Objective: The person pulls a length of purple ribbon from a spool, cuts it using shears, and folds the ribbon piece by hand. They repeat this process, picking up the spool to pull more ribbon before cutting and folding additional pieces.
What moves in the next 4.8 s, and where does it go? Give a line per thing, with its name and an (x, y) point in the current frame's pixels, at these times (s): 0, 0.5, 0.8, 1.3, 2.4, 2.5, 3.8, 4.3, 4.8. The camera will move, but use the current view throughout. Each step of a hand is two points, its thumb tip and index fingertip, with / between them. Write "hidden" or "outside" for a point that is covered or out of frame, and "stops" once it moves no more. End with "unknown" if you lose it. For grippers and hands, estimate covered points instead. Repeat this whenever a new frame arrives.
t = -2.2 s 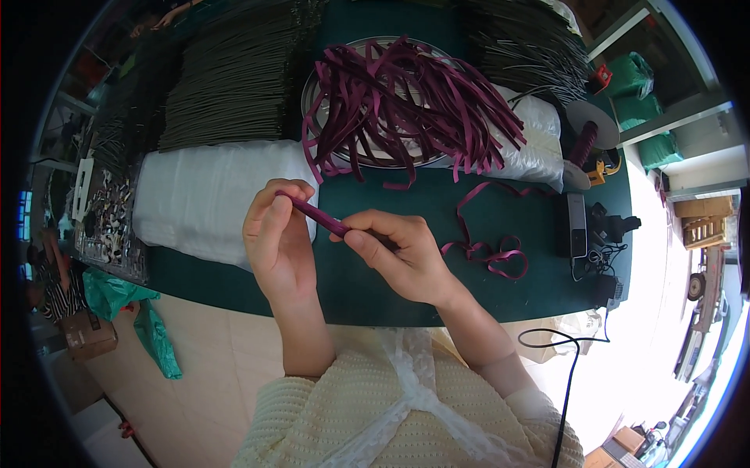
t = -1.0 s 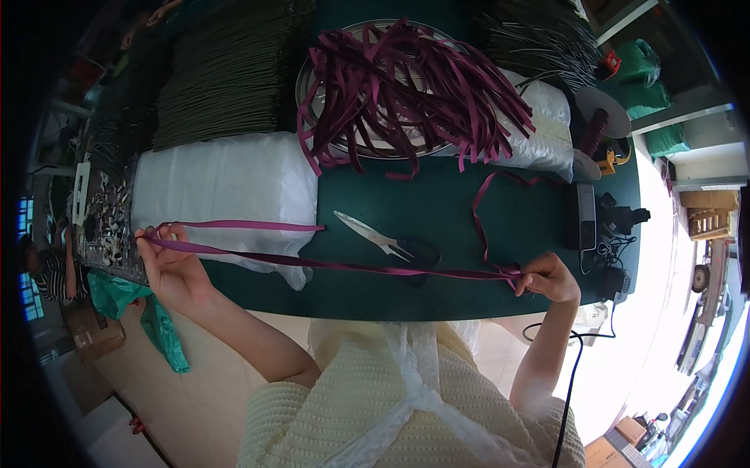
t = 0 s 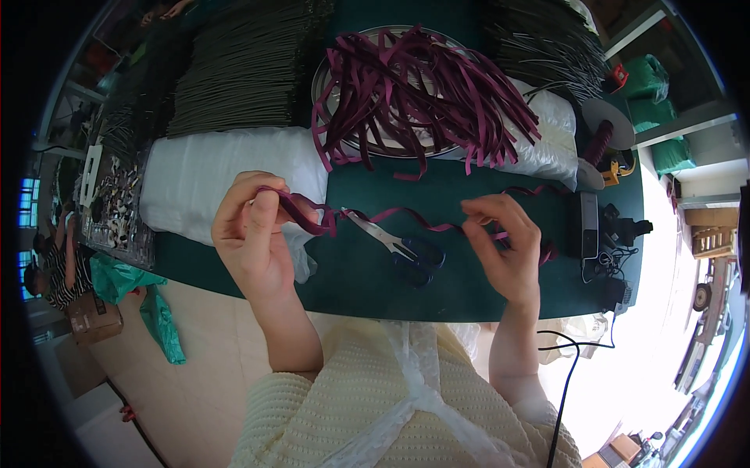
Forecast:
long purple ribbon: (352, 214) (340, 220) (335, 213) (319, 219) (338, 224) (339, 225) (367, 178) (363, 175) (345, 183)
left hand: (263, 196)/(279, 181) (314, 199)/(321, 186) (286, 185)/(295, 174) (225, 167)/(234, 152) (183, 146)/(191, 124) (181, 146)/(189, 124) (366, 189)/(370, 168) (357, 177)/(360, 163) (305, 168)/(314, 160)
right hand: (476, 227)/(480, 207) (355, 250)/(348, 198) (369, 245)/(346, 220) (405, 272)/(397, 278) (490, 308)/(487, 315) (491, 308)/(488, 316) (381, 201)/(355, 169) (367, 194)/(363, 184) (370, 206)/(358, 201)

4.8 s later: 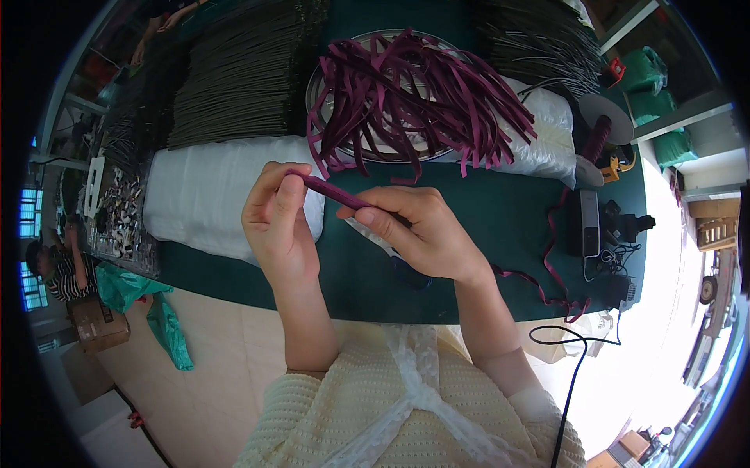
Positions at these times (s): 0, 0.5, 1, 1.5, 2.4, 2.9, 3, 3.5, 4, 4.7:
long purple ribbon: (334, 193) (317, 202) (312, 213) (318, 216) (319, 222) (317, 219) (317, 218) (322, 223) (313, 226) (314, 225)
left hand: (294, 180)/(303, 172) (231, 190)/(239, 170) (204, 203)/(212, 190) (192, 218)/(200, 211) (191, 221)/(198, 212) (193, 218)/(199, 210) (192, 218)/(198, 210) (187, 217)/(193, 210) (185, 221)/(191, 214) (181, 224)/(186, 217)
right hand: (359, 214)/(348, 210) (385, 223)/(373, 233) (412, 225)/(397, 231) (442, 215)/(429, 216) (437, 241)/(430, 243) (438, 231)/(433, 224) (436, 230)/(435, 226) (439, 233)/(433, 228) (445, 236)/(430, 233) (432, 238)/(429, 229)

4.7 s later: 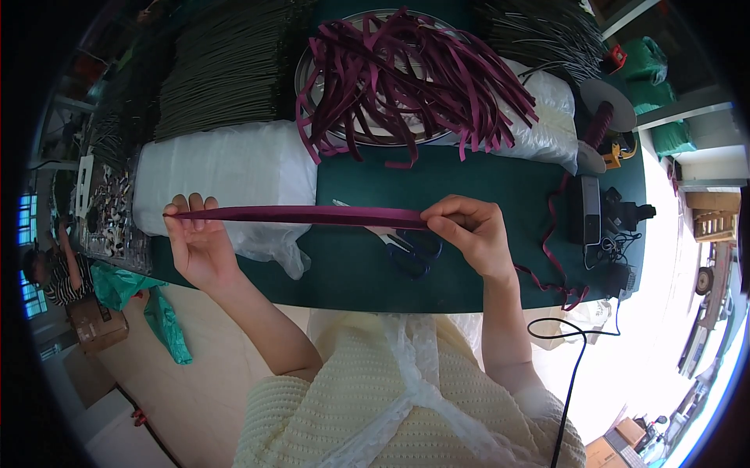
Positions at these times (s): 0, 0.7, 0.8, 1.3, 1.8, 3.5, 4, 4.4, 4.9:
long purple ribbon: (305, 214) (306, 209) (306, 214) (306, 212) (306, 211) (316, 205) (317, 206) (339, 203) (329, 206)
left hand: (166, 219)/(172, 212) (172, 217)/(179, 207) (172, 218)/(178, 208) (166, 223)/(171, 207) (168, 221)/(176, 202) (183, 207)/(189, 191) (188, 210)/(191, 200) (210, 210)/(222, 199) (204, 213)/(210, 202)
right hand: (430, 225)/(427, 216) (423, 219)/(427, 216) (422, 220)/(430, 217) (429, 217)/(436, 211) (433, 217)/(436, 211) (431, 217)/(436, 217) (434, 209)/(438, 209) (460, 203)/(464, 204) (445, 211)/(448, 210)

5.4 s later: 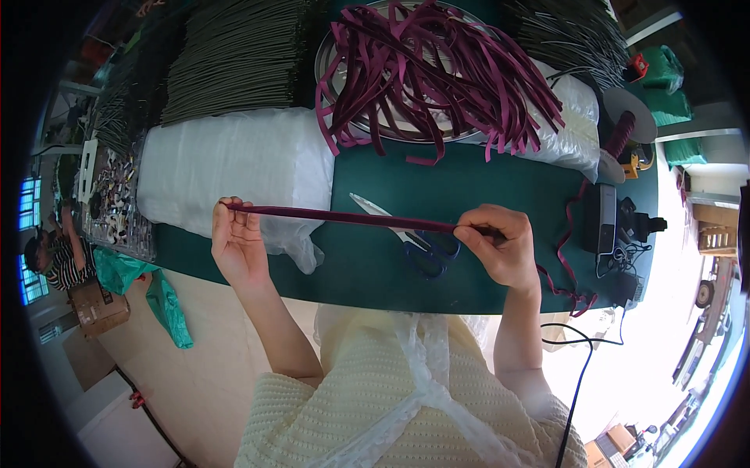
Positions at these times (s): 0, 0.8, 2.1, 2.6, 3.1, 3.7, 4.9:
long purple ribbon: (349, 218) (348, 243) (439, 255) (442, 259) (446, 256) (442, 258) (424, 223)
left hand: (218, 212)/(224, 200) (216, 240)/(218, 235) (432, 263)/(435, 256) (432, 265)/(432, 259) (430, 262)/(435, 253) (427, 263)/(435, 254) (405, 231)/(404, 234)
right hand: (459, 231)/(462, 229) (445, 241)/(447, 238) (451, 258)/(453, 253) (455, 251)/(453, 252) (459, 263)/(461, 245) (459, 259)/(457, 253) (435, 267)/(437, 248)

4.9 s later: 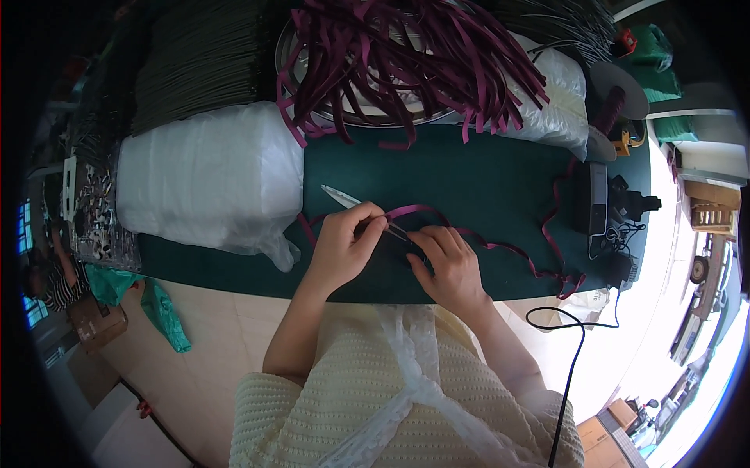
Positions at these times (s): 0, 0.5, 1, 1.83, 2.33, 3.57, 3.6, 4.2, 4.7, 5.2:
long purple ribbon: (401, 212) (387, 212) (394, 219) (395, 224) (402, 221) (529, 271) (529, 271) (529, 271) (529, 271) (504, 250)
cut purple ribbon piece: hidden hidden hidden hidden hidden (398, 218) (400, 217) (413, 176) (395, 68) (390, 77)
blue-handled shears: (394, 229) (410, 269) (416, 282) (413, 279) (417, 281) (439, 184) stops
left hand: (381, 221)/(381, 224) (362, 217)/(363, 220) (368, 229)/(370, 233) (370, 237)/(374, 241) (371, 238)/(374, 245) (384, 239)/(385, 233) (386, 239)/(386, 232) (350, 268)/(350, 260) (335, 257)/(334, 250) (329, 219)/(326, 206)
right hand: (416, 256)/(416, 237) (436, 294)/(437, 273) (440, 331)/(417, 299) (425, 309)/(418, 295) (430, 310)/(424, 298) (437, 226)/(444, 203) (426, 234)/(433, 212) (471, 124)/(473, 123) outside (397, 222)/(394, 215)

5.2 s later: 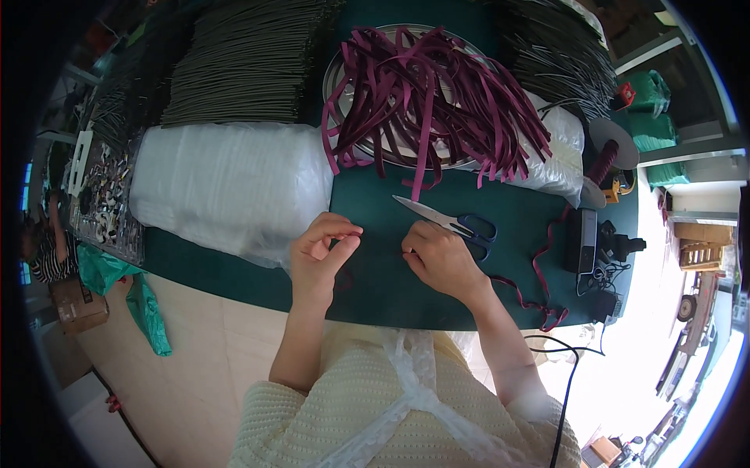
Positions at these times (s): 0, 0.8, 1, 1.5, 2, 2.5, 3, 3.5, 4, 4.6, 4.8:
long purple ribbon: (506, 282) (416, 241) (418, 243) (423, 248) (414, 246) (418, 227) (390, 230) (406, 212) (555, 342) (421, 218) (426, 218)
left hand: (356, 243)/(356, 231) (402, 246)/(409, 231) (403, 245)/(413, 232) (413, 252)/(419, 233) (403, 233)/(410, 221) (376, 175)/(388, 149) (218, 104)/(242, 69) (152, 143)/(162, 122) (175, 165)/(187, 133) (402, 207)/(404, 186) (401, 210)/(407, 192)
right hand: (411, 253)/(410, 247) (417, 251)/(419, 247) (417, 254)/(419, 249) (422, 254)/(424, 248) (413, 261)/(412, 248) (438, 282)/(420, 279) (480, 339)/(472, 341) (598, 328)/(585, 330) (573, 258)/(586, 244) (416, 235)/(433, 183) (416, 229)/(417, 181)

